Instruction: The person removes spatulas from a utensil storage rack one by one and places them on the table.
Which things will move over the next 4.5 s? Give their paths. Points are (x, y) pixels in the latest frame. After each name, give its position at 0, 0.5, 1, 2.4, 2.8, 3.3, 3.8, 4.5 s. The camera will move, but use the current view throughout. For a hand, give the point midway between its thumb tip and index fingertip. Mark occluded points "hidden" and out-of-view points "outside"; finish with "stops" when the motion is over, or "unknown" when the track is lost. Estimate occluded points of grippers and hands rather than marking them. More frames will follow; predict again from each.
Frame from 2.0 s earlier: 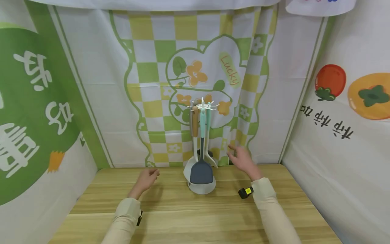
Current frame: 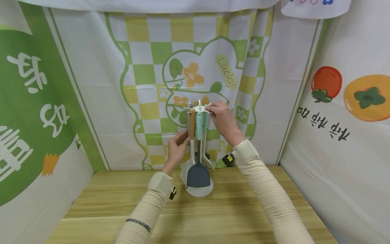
stainless steel spatula: (188, 140) (188, 141) (188, 141) (184, 144) (182, 144) (177, 146) (175, 150) (171, 153)
left hand: (184, 134) (184, 135) (183, 135) (178, 132) (175, 132) (171, 133) (168, 136) (164, 137)

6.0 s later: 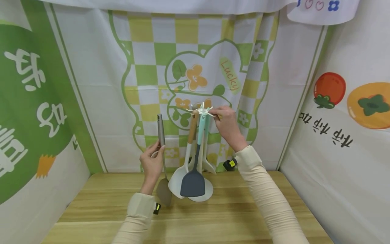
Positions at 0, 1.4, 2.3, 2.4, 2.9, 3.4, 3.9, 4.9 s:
stainless steel spatula: (163, 160) (161, 168) (165, 180) (165, 181) (167, 185) (168, 188) (167, 192) (166, 202)
left hand: (157, 142) (156, 144) (161, 152) (161, 152) (165, 155) (165, 157) (165, 161) (166, 174)

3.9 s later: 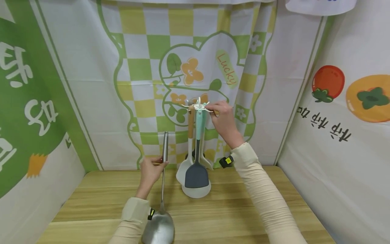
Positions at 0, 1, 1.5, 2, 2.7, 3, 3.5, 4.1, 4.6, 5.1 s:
stainless steel spatula: (163, 190) (163, 201) (163, 203) (161, 206) (161, 206) (161, 206) (162, 207) (159, 214) stops
left hand: (161, 159) (163, 171) (162, 177) (159, 180) (158, 183) (159, 184) (159, 183) (159, 171) (169, 145) (176, 131)

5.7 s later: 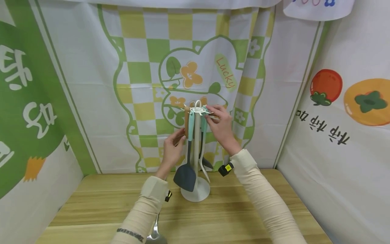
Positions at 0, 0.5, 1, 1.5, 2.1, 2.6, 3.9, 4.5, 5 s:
white spatula with wooden handle: (186, 144) (187, 144) (186, 145) (184, 145) (183, 146) (180, 146) (172, 150) (168, 153) (167, 156)
left hand: (180, 132) (183, 133) (181, 134) (180, 134) (178, 133) (176, 131) (168, 135) (164, 136) (163, 138)

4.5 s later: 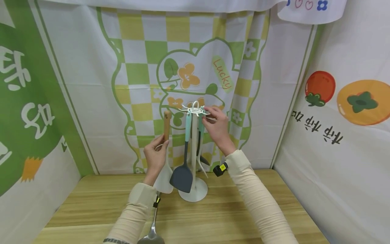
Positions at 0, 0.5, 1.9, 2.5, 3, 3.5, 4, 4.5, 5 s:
white spatula with wooden handle: (166, 152) (165, 155) (151, 165) (144, 171) (140, 176) (134, 182) (133, 188) (135, 192) (133, 199)
left hand: (162, 137) (161, 138) (148, 146) (142, 149) (136, 154) (132, 158) (130, 164) (134, 166) (134, 173)

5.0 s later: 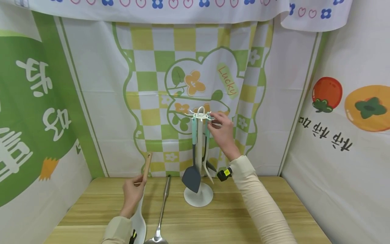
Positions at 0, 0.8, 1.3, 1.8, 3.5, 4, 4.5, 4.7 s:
white spatula with wooden handle: (140, 201) (139, 205) (140, 206) (140, 208) hidden (140, 210) stops
left hand: (141, 175) (140, 182) (142, 186) (142, 190) unknown

